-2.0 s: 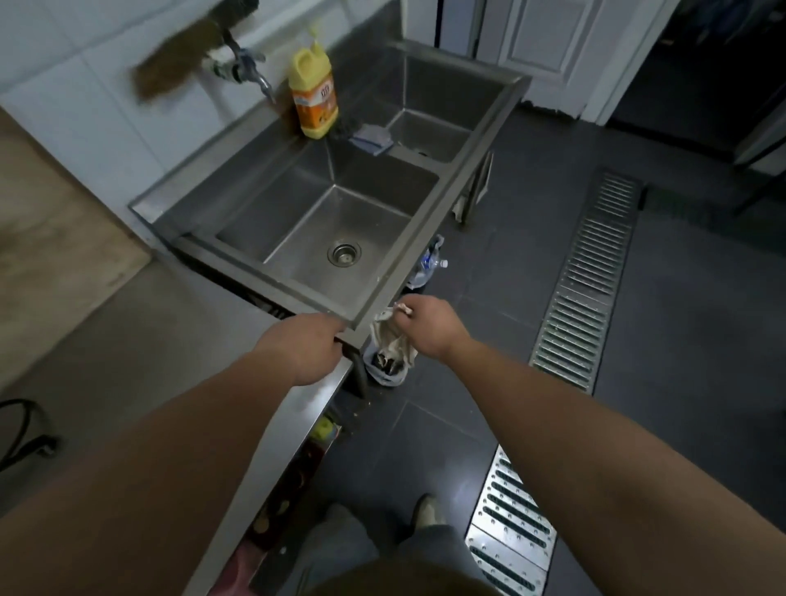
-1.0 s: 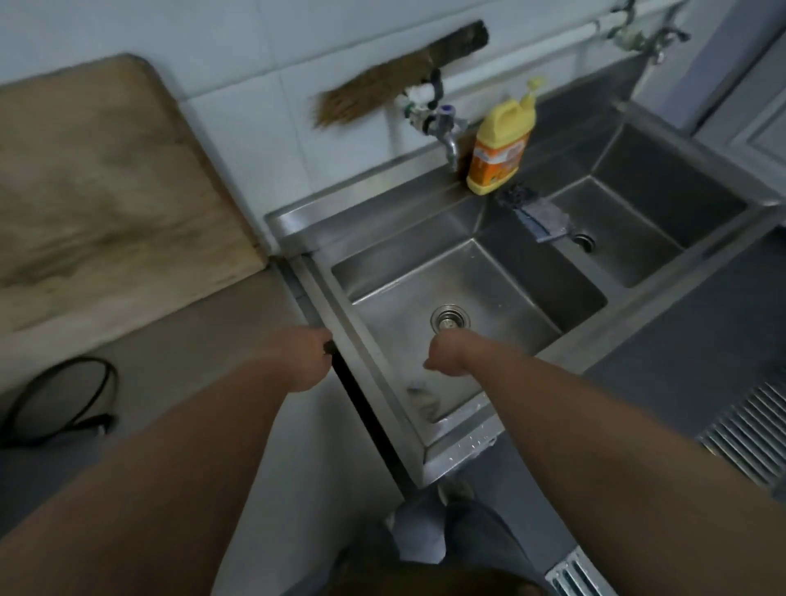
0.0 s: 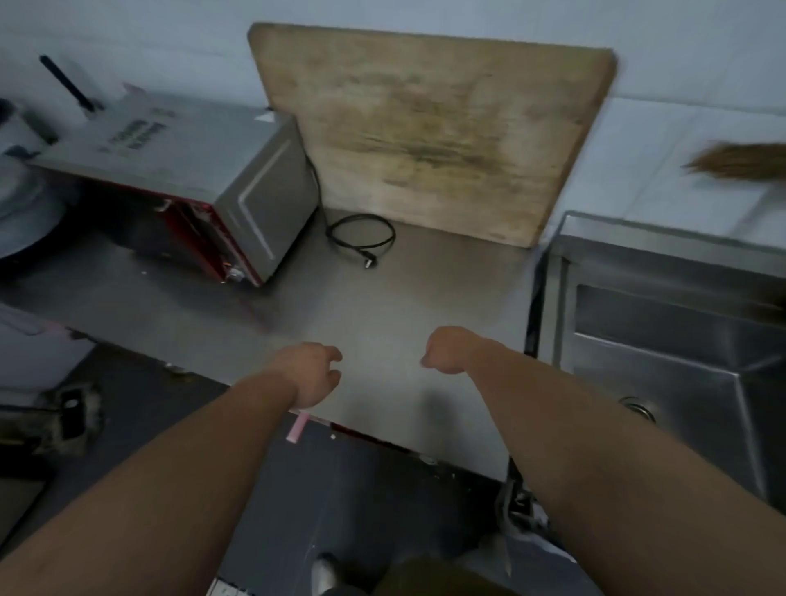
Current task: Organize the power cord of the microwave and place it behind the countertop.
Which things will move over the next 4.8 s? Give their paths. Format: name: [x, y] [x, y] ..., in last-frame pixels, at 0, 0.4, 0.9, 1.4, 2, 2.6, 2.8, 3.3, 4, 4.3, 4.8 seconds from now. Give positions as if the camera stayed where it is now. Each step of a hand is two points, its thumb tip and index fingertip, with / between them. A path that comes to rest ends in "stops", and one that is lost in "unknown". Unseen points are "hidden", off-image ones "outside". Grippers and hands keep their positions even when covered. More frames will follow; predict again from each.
black power cord: [360, 235] [360, 235] [360, 235] [360, 235] [360, 233] [360, 232] [364, 237] [356, 236] [362, 216] [357, 218] [350, 226]
left hand: [339, 368]/[339, 351] [209, 368]/[212, 363] [273, 277]/[275, 269] [320, 238]/[330, 230] [326, 236]/[335, 234] [337, 242]/[342, 246] [340, 242]/[340, 241] [340, 217]/[340, 217] [330, 160]/[331, 165] [327, 182]/[329, 187] [325, 205]/[329, 210]
right hand: [423, 363]/[441, 369] [307, 373]/[325, 368] [367, 278]/[384, 278] [373, 240]/[380, 245] [361, 251]/[357, 252] [362, 243]/[360, 246] [360, 245]/[359, 247] [365, 237]/[366, 238] [388, 214]/[388, 221] [377, 214]/[384, 209] [363, 226]/[359, 223]

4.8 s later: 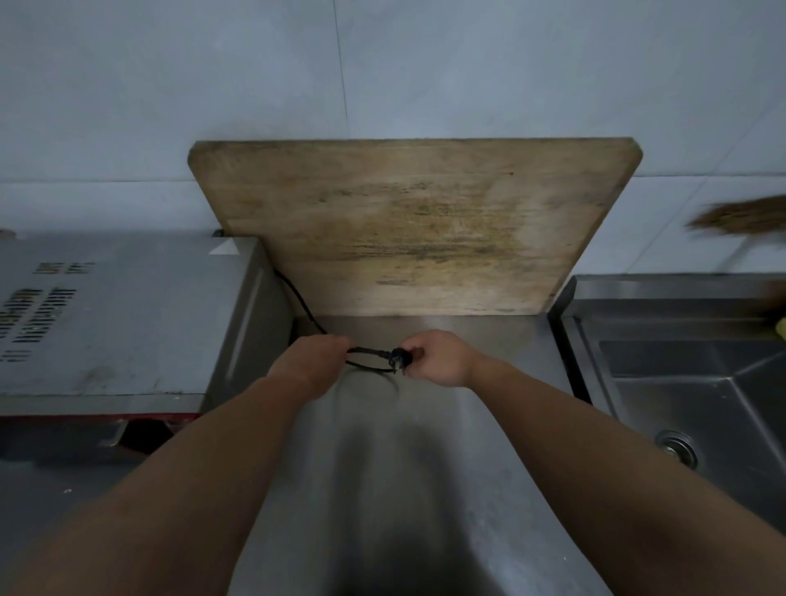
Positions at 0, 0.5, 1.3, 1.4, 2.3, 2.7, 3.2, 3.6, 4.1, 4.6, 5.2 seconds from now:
black power cord: [368, 356] [355, 364] [343, 356] [343, 356] [363, 355] [350, 376] [341, 379] [357, 360] [381, 355] [384, 345] [376, 326]
left hand: [343, 350]/[345, 351] [363, 399]/[368, 401] [327, 419]/[334, 412] [321, 410]/[326, 402] [348, 371]/[352, 374] [318, 409]/[319, 408] [316, 410]/[322, 415] [318, 406]/[321, 411] [338, 374]/[346, 373] [359, 366]/[362, 365] [328, 342]/[322, 340]
right hand: [408, 371]/[399, 367] [425, 404]/[425, 403] [390, 380]/[384, 373] [378, 378]/[370, 364] [385, 379]/[386, 383] [389, 401]/[400, 396] [366, 364]/[358, 352] [409, 351]/[409, 345] [421, 341]/[423, 343] [378, 397]/[381, 395] [398, 341]/[399, 340]

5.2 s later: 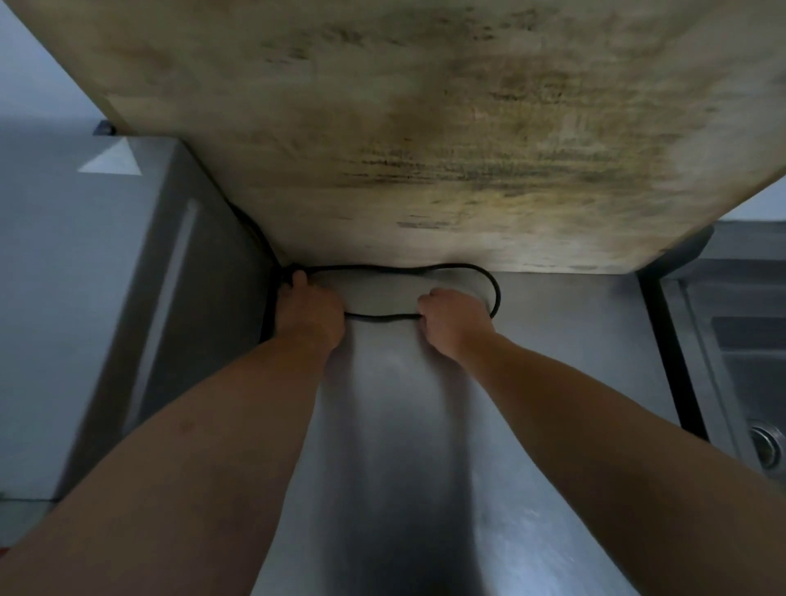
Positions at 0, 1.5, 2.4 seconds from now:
black power cord: [393, 285] [401, 271] [416, 273]
left hand: [323, 311]/[314, 305] [352, 296]/[351, 293] [375, 298]/[378, 294]
right hand: [426, 311]/[426, 307] [439, 322]/[446, 291] [439, 318]/[436, 283]

